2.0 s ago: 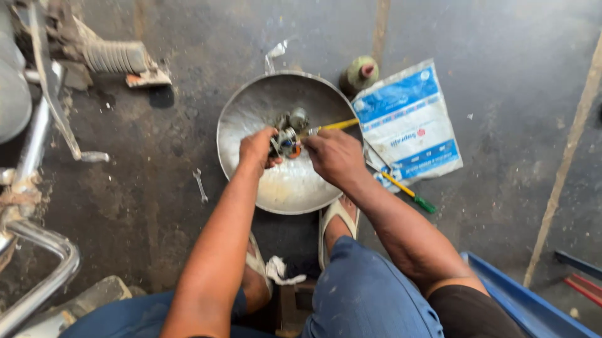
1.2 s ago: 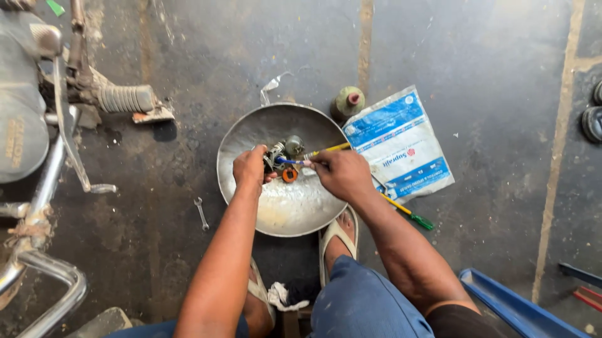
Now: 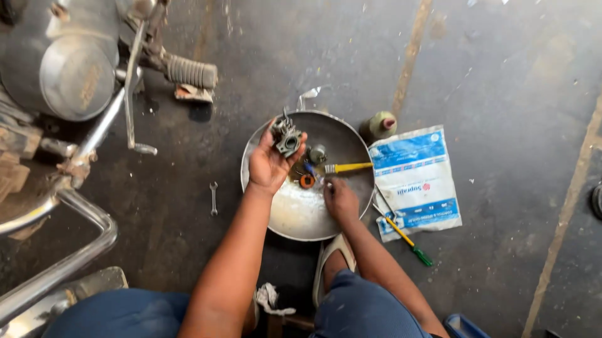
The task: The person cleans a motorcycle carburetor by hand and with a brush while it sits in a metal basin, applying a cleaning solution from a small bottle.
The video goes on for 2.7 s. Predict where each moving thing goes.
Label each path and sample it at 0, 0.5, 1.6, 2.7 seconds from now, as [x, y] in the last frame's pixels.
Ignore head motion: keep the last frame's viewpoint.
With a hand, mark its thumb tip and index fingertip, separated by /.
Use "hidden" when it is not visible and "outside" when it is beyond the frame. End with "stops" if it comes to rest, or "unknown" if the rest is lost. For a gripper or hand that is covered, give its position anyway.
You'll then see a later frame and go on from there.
blue and pink toothbrush: [318, 177] [328, 175] [300, 170] [300, 169]
left hand: [266, 134]/[276, 120] [262, 129]/[286, 130] [283, 144]/[276, 128] [291, 142]/[270, 125]
right hand: [326, 188]/[326, 181] [338, 191]/[337, 184] [309, 201]/[309, 181] [307, 191]/[306, 175]

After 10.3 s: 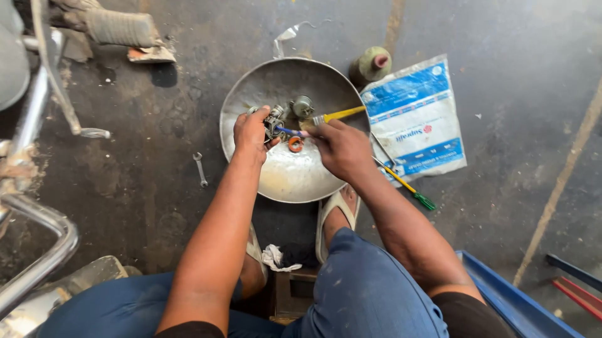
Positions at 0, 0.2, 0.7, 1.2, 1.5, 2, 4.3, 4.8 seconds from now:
grey metal carburetor body: [272, 123] [266, 125] [256, 120] [258, 121] [258, 122] [272, 111] hidden hidden
blue and pink toothbrush: [298, 133] [295, 140] [302, 139] [309, 136] [313, 144] [302, 150] hidden hidden
left hand: [266, 109]/[264, 114] [264, 106]/[262, 111] [251, 101]/[247, 106] [244, 105]/[251, 101] [238, 104]/[263, 106] [220, 106]/[264, 93] unknown
right hand: [312, 144]/[311, 137] [309, 152]/[309, 146] [317, 154]/[316, 146] [315, 151]/[317, 146] [323, 161]/[323, 151] [318, 166]/[318, 154] unknown

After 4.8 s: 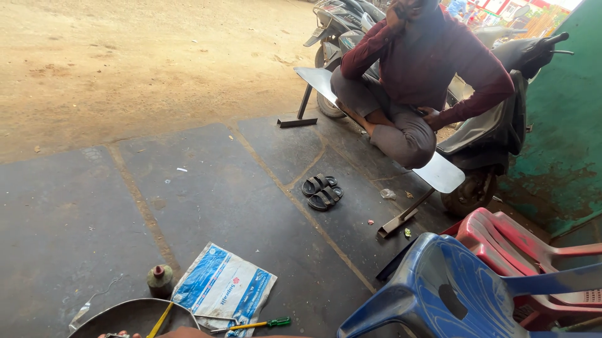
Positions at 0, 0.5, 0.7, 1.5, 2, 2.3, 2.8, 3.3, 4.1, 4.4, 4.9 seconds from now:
grey metal carburetor body: hidden hidden [106, 337] outside [95, 335] outside outside outside outside outside outside

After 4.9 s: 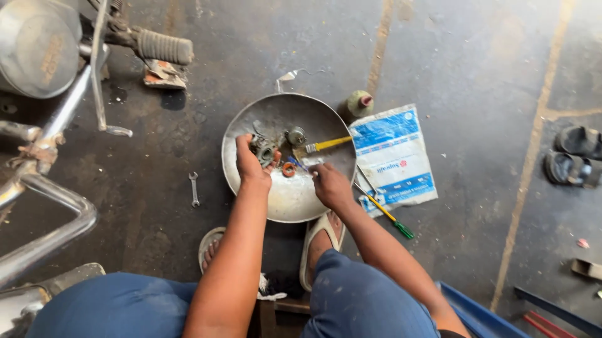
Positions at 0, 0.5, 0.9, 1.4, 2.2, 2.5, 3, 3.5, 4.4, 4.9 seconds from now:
blue and pink toothbrush: [304, 167] [315, 161] [299, 169] [311, 165] [304, 153] [302, 155] [304, 165] [295, 166] [301, 163] [298, 167]
left hand: [246, 133]/[261, 136] [231, 132]/[266, 127] [231, 132]/[256, 134] [256, 128]/[260, 132] [246, 130]/[256, 139] [256, 132]/[259, 132] [277, 138]/[271, 129] [275, 139]/[267, 129] [286, 141]/[280, 141] [285, 140]/[276, 133]
right hand: [314, 176]/[311, 168] [326, 177]/[326, 166] [308, 180]/[306, 171] [324, 179]/[326, 168] [317, 166]/[318, 159] [308, 165]/[310, 162] [312, 173]/[311, 166] [305, 176]/[305, 173] [317, 171]/[310, 165] [308, 175]/[307, 175]

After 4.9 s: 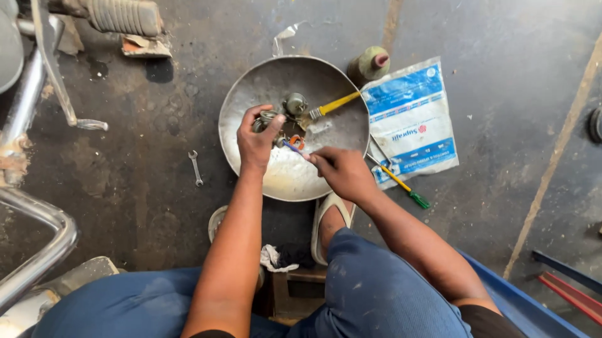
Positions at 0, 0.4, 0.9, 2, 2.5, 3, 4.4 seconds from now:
grey metal carburetor body: [268, 126] [253, 132] [259, 136] [329, 153] [305, 177] [291, 171] [306, 172]
blue and pink toothbrush: [300, 152] [295, 147] [300, 147] [384, 228] [346, 270] [340, 259] [325, 141]
left hand: [285, 121]/[274, 112] [260, 119]/[247, 116] [249, 120]/[252, 115] [317, 126]/[326, 119] [307, 147]/[306, 150] [311, 133]/[307, 150] [286, 138]/[310, 130]
right hand: [311, 161]/[311, 159] [313, 152]/[311, 148] [310, 156]/[311, 151] [418, 255]/[416, 235] [352, 291]/[358, 268] [348, 280]/[355, 254] [329, 156]/[333, 146]

